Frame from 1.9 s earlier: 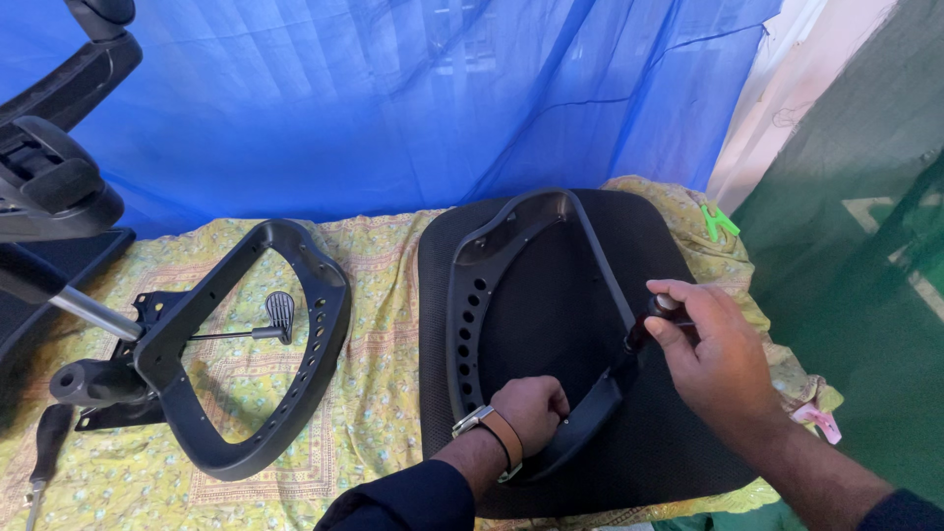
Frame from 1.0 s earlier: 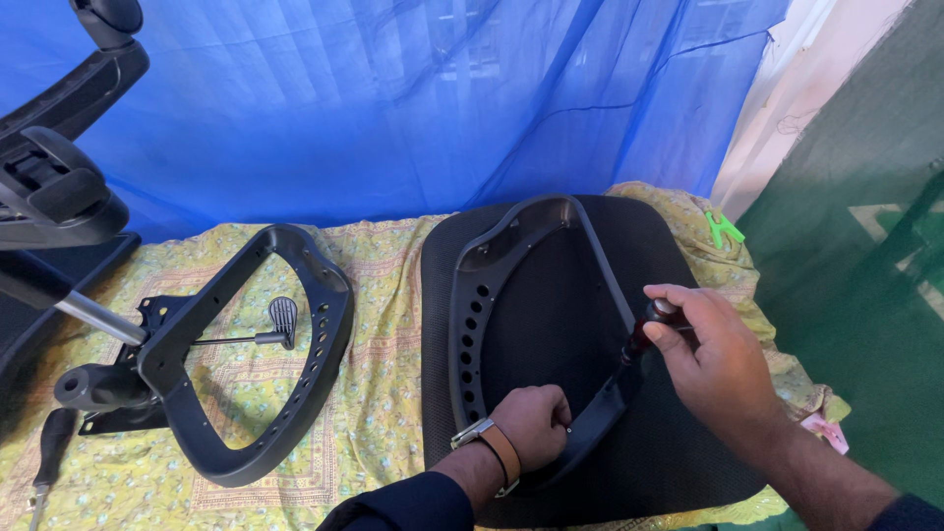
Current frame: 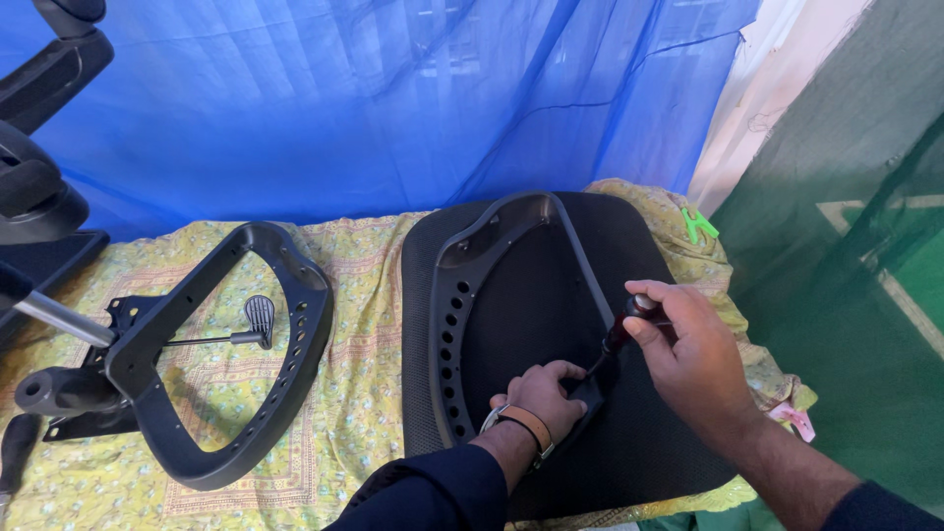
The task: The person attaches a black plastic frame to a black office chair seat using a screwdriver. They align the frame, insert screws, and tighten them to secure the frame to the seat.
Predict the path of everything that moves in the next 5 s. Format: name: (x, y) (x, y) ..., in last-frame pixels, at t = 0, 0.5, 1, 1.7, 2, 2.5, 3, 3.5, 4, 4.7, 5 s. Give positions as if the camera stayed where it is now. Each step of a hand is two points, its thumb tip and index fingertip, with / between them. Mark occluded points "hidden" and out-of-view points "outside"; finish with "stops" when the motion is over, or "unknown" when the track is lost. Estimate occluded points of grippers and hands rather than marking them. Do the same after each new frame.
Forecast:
red-handled screwdriver: (618, 333) (615, 332) (644, 335) (636, 338) (622, 342) (594, 368) (594, 369) (592, 369) (585, 375) (572, 377) (570, 378)
left hand: (584, 413)/(582, 381) (585, 405)/(581, 378) (595, 381)/(585, 376) (544, 367)/(539, 366) (531, 390)/(534, 387) (561, 445)/(547, 421) (571, 457)/(547, 425) stops
right hand: (629, 320)/(630, 287) (629, 323)/(629, 286) (660, 324)/(664, 286) (655, 323)/(658, 287) (640, 331)/(643, 294) (614, 351)/(610, 313) (609, 357)/(607, 318) (607, 358)/(604, 319) (597, 368)/(588, 324) (583, 373)/(561, 331) (585, 379)/(563, 337)

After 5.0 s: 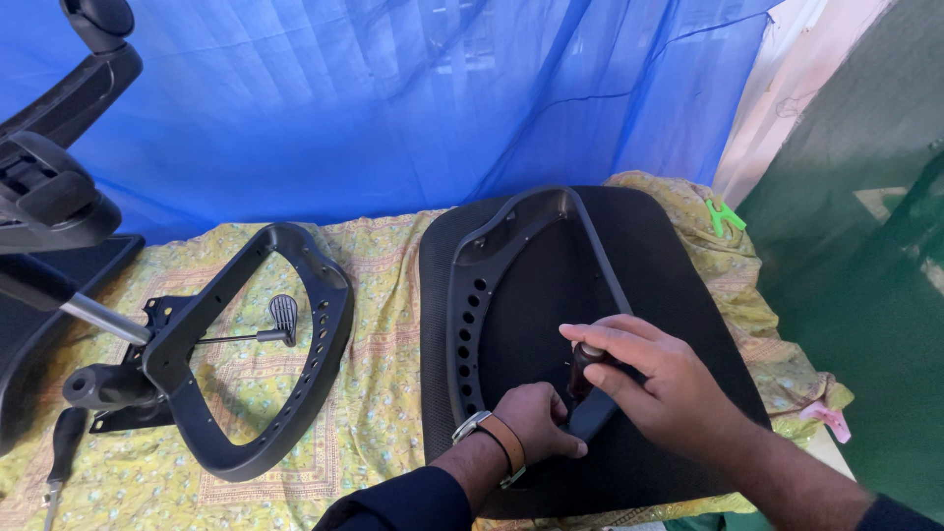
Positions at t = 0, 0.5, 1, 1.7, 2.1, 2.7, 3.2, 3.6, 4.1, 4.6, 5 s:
red-handled screwdriver: (580, 375) (596, 370) (608, 359) (610, 360) (608, 360) (602, 369) stops
left hand: (584, 455)/(557, 420) (584, 453)/(560, 425) (583, 449)/(559, 425) (586, 451)/(565, 426) (582, 448)/(566, 436) (585, 455)/(559, 433) (586, 453)/(562, 444) stops
right hand: (595, 375)/(573, 333) (621, 354)/(593, 330) (642, 342)/(618, 312) (634, 345)/(614, 314) (634, 345)/(614, 314) (627, 354)/(607, 322) (621, 365)/(596, 333) (619, 363)/(598, 330) stops

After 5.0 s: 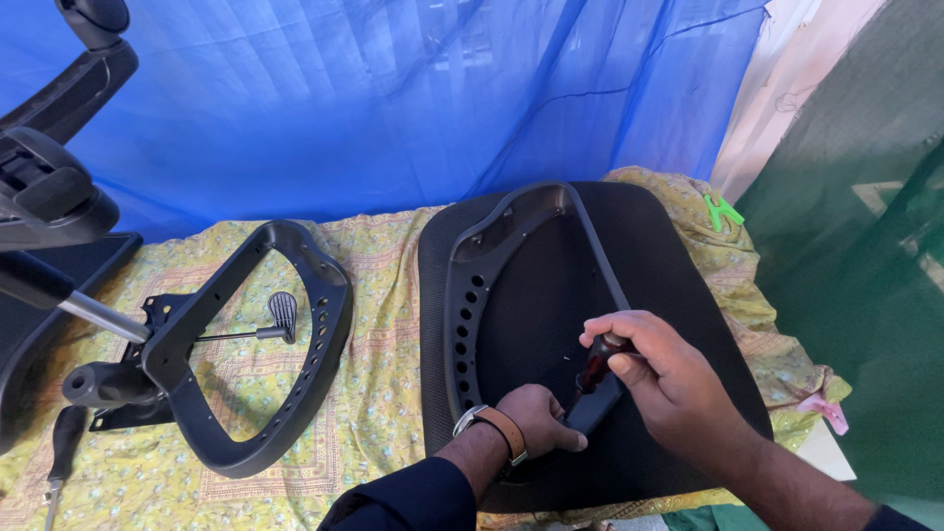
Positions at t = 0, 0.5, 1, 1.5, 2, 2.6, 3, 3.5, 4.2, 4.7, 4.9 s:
left hand: (583, 446)/(563, 439) (583, 447)/(563, 438) (584, 449)/(562, 439) (583, 445)/(563, 439) (581, 448)/(561, 440) (583, 447)/(562, 436) (585, 449)/(559, 411) (585, 450)/(561, 420) (584, 450)/(564, 424) (579, 442)/(561, 422) (568, 427)/(564, 421)
right hand: (610, 358)/(592, 327) (603, 356)/(595, 319) (579, 393)/(566, 354) (581, 379)/(572, 337) (580, 364)/(570, 329) (599, 351)/(572, 314) (598, 343)/(582, 295) (576, 374)/(563, 331) (607, 364)/(580, 330) (606, 368)/(595, 334) (607, 368)/(597, 335)

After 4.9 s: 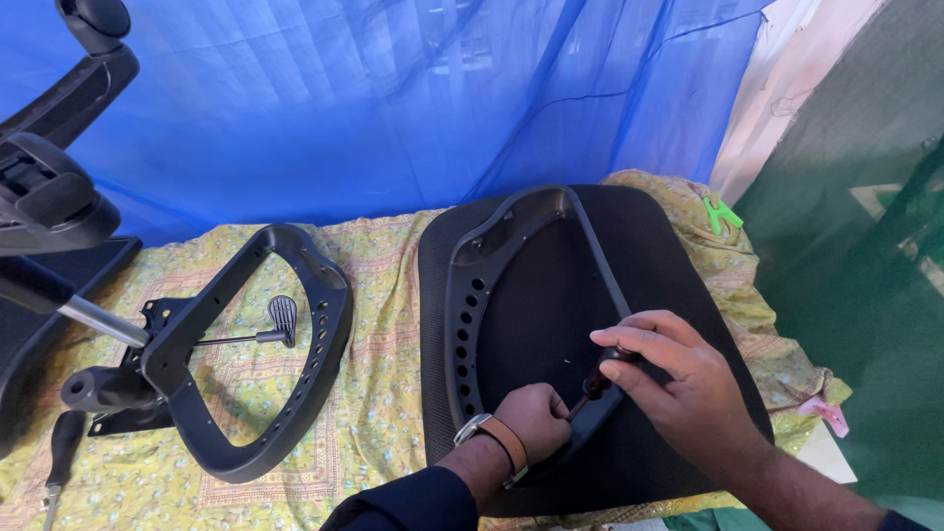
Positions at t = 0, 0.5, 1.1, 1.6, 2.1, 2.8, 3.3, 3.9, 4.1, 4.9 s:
red-handled screwdriver: (597, 381) (609, 367) (617, 364) (624, 363) (623, 355) (709, 362) hidden hidden hidden (656, 270)
black plastic armrest frame: (470, 316) (470, 316) (470, 316) (470, 316) (475, 315) (468, 322) (489, 338) (548, 408) (579, 412) (582, 418)
left hand: (568, 429)/(563, 423) (565, 424)/(556, 416) (553, 404)/(543, 405) (550, 361)/(544, 359) (438, 357)/(436, 345) (467, 379)/(433, 365) (507, 419)/(463, 403) (481, 351)/(474, 344) (493, 395)/(485, 382) (496, 393)/(498, 414)
right hand: (607, 370)/(597, 337) (627, 354)/(618, 324) (637, 346)/(632, 320) (636, 355)/(631, 328) (650, 338)/(650, 312) (678, 275)/(674, 281) (648, 350)/(662, 347) (658, 299)/(658, 285) (643, 276)/(643, 255) (647, 253)/(640, 238)

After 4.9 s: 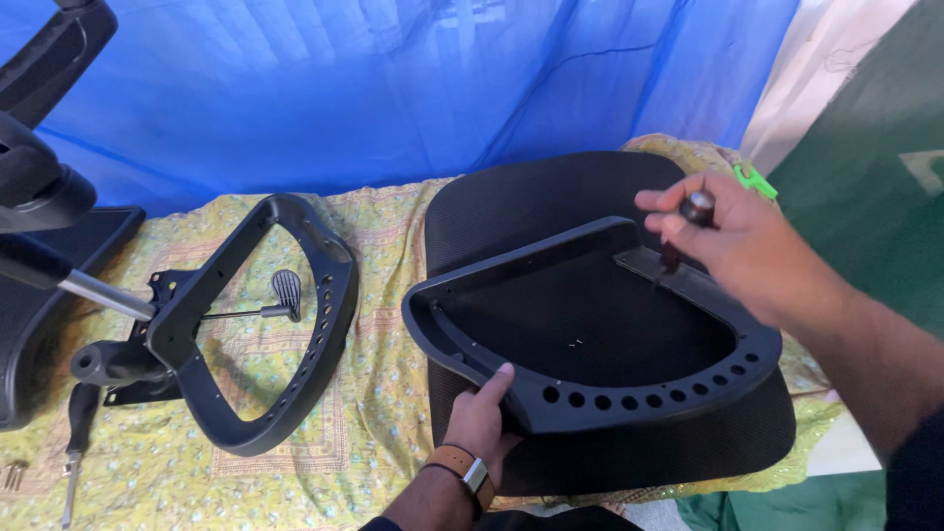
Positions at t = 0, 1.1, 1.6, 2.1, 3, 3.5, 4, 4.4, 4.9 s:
red-handled screwdriver: (677, 240) (555, 329) (535, 343) (536, 354) (546, 347) (542, 361) (538, 343) (540, 363) (544, 358)
left hand: (505, 367)/(507, 388) (507, 374)/(492, 367) (511, 377)/(492, 371) (510, 376)/(492, 372) (503, 372)/(511, 372) (505, 376)/(515, 381) stops
right hand: (668, 223)/(661, 206) (543, 335)/(541, 304) (537, 356)/(511, 314) (535, 352)/(517, 333) (545, 353)/(541, 324) (560, 324)/(550, 348) (542, 275)/(537, 314) (531, 273)/(553, 326) (547, 275)/(558, 324)

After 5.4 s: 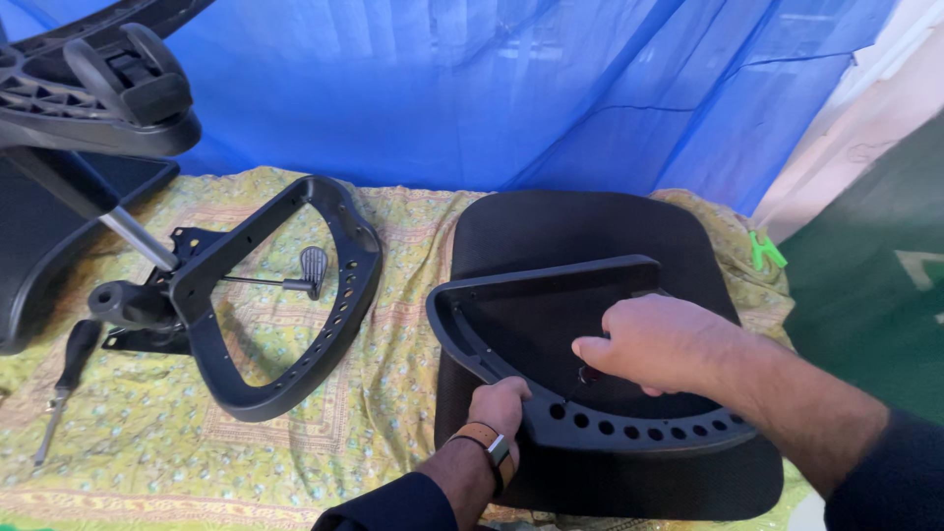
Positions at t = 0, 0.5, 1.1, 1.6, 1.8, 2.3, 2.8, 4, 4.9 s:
red-handled screwdriver: (590, 375) (597, 375) (593, 377) (575, 376) (599, 383) (596, 369) (587, 376) (619, 385) (585, 384)
left hand: (526, 391)/(533, 392) (533, 389)/(536, 394) (543, 394)/(543, 399) (545, 389)/(549, 394) (544, 392)/(546, 397) (549, 392)/(550, 399) (551, 394)/(549, 400) (541, 468)/(554, 398) (542, 450)/(554, 408)
right hand: (589, 347)/(628, 363) (613, 395)/(586, 369) (610, 389)/(621, 383) (578, 329)/(601, 330) (597, 344)/(644, 373) (565, 380)/(587, 345) (595, 389)/(587, 370) (604, 365)/(650, 371) (574, 395)/(590, 377)

